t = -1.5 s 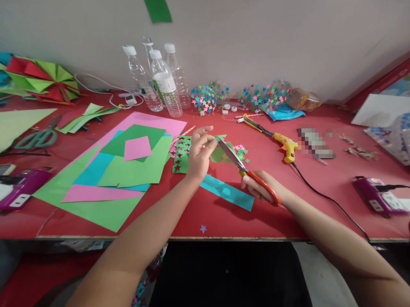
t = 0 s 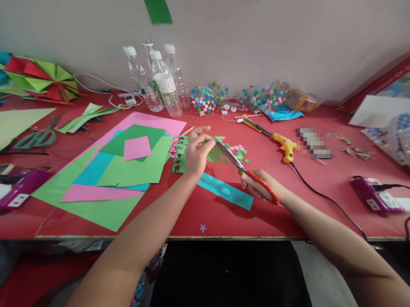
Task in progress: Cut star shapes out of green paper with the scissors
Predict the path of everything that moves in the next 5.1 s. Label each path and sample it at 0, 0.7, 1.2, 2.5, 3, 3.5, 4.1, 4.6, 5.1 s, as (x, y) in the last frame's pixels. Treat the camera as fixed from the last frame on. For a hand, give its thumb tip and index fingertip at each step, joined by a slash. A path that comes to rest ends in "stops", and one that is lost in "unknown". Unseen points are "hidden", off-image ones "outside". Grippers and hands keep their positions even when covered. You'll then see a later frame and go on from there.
red and yellow handled scissors: (242, 169) (241, 169) (241, 169) (268, 144) (278, 139) (287, 138) (275, 140) (277, 142) (256, 155)
light green paper with star cutouts: (218, 151) (226, 151) (225, 152) (242, 162) (251, 153) (252, 147) (237, 155) (245, 144) (214, 135)
left hand: (213, 141)/(213, 146) (217, 143)/(216, 150) (217, 143)/(215, 151) (237, 154)/(234, 160) (238, 147)/(235, 152) (237, 143)/(234, 148) (233, 155)/(233, 150) (241, 157)/(243, 156) (222, 143)/(219, 147)
right hand: (238, 175)/(247, 189) (239, 175)/(245, 191) (236, 175)/(247, 190) (257, 157)/(264, 165) (265, 147)/(273, 154) (271, 143)/(276, 154) (261, 149)/(263, 157) (260, 152)/(262, 157) (247, 164)/(258, 171)

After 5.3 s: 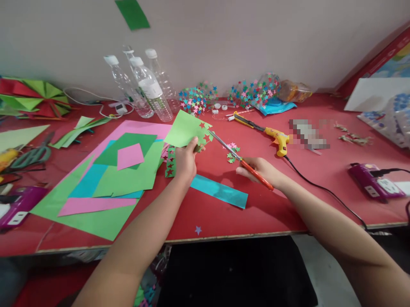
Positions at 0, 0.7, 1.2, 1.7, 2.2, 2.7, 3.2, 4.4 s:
light green paper with star cutouts: (188, 131) (196, 136) (197, 138) (197, 139) (197, 138) (196, 138) (196, 138) (202, 137)
left hand: (199, 137)/(195, 141) (207, 142)/(205, 140) (207, 143)/(203, 140) (207, 143)/(202, 139) (208, 144)/(203, 139) (207, 143)/(203, 139) (206, 143)/(202, 139) (207, 146)/(205, 144)
right hand: (233, 171)/(248, 175) (233, 173)/(244, 180) (232, 174)/(243, 181) (230, 173)/(241, 183) (230, 173)/(242, 183) (230, 173)/(243, 182) (230, 172)/(244, 182) (232, 166)/(239, 182)

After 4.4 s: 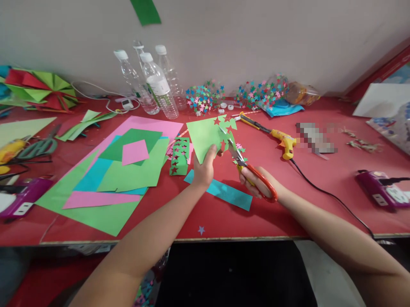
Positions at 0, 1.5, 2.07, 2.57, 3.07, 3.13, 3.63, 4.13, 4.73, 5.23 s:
red and yellow handled scissors: (243, 164) (243, 164) (244, 162) (240, 167) (240, 167) (240, 167) (241, 166) (248, 156) (238, 171) (239, 169)
light green paper with star cutouts: (209, 136) (210, 137) (207, 134) (199, 133) (197, 130) (196, 130) (198, 129) (219, 107) (203, 123) (203, 124)
left hand: (213, 145)/(211, 144) (220, 145)/(225, 159) (209, 141)/(207, 136) (210, 141)/(207, 137) (210, 138)/(205, 146) (210, 137)/(206, 144) (211, 139)/(209, 140) (229, 154)/(228, 150) (205, 138)/(205, 140) (208, 139)/(205, 142)
right hand: (239, 167)/(245, 184) (236, 168)/(246, 183) (236, 168)/(247, 182) (233, 174)/(245, 185) (233, 173)/(245, 185) (233, 174)/(245, 185) (234, 172)/(246, 185) (246, 161)/(247, 177) (231, 180)/(247, 187) (232, 176)/(244, 189)

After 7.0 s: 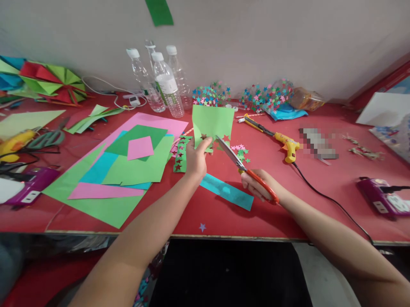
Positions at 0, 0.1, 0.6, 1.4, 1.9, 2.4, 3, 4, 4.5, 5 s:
light green paper with star cutouts: (212, 124) (210, 125) (208, 129) (209, 129) (208, 131) (218, 122) (215, 124) (212, 124) (216, 127) (221, 123)
left hand: (212, 138)/(206, 139) (215, 139)/(209, 140) (220, 143)/(217, 146) (221, 142)/(219, 147) (221, 142)/(219, 144) (228, 144)/(229, 151) (214, 138)/(215, 144) (216, 139)/(216, 148) (216, 140)/(215, 151) (219, 139)/(221, 153)
right hand: (238, 173)/(248, 189) (239, 172)/(248, 188) (241, 173)/(245, 189) (242, 172)/(244, 189) (238, 172)/(245, 190) (243, 167)/(247, 183) (236, 173)/(246, 186) (238, 176)/(246, 187) (245, 170)/(251, 186) (242, 168)/(248, 185)

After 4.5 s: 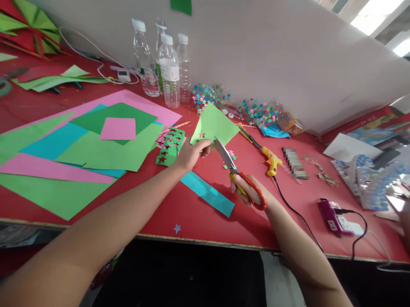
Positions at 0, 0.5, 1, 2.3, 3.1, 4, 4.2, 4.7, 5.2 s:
light green paper with star cutouts: (214, 127) (220, 124) (221, 129) (222, 132) (219, 130) stops
right hand: (233, 175)/(235, 192) (231, 173)/(233, 191) (229, 177)/(231, 192) (229, 178)/(234, 193) (229, 176)/(233, 192) (228, 176)/(227, 195) (227, 176)/(227, 195) (228, 175)/(229, 194) (227, 176)/(232, 195)

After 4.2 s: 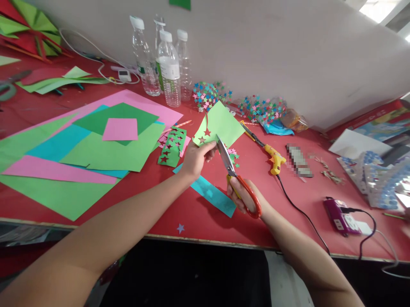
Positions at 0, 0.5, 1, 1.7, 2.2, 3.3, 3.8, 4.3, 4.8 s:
light green paper with star cutouts: (218, 126) (219, 127) (220, 128) (221, 136) (224, 138) (223, 141) (223, 141) (225, 138) (228, 137)
left hand: (216, 142)/(214, 151) (216, 143)/(214, 152) (212, 140)/(212, 149) (211, 137)/(210, 141) (212, 139)/(212, 144) (212, 140)/(211, 145) (212, 141)/(211, 145) (214, 139)/(211, 143) (216, 142)/(212, 147)

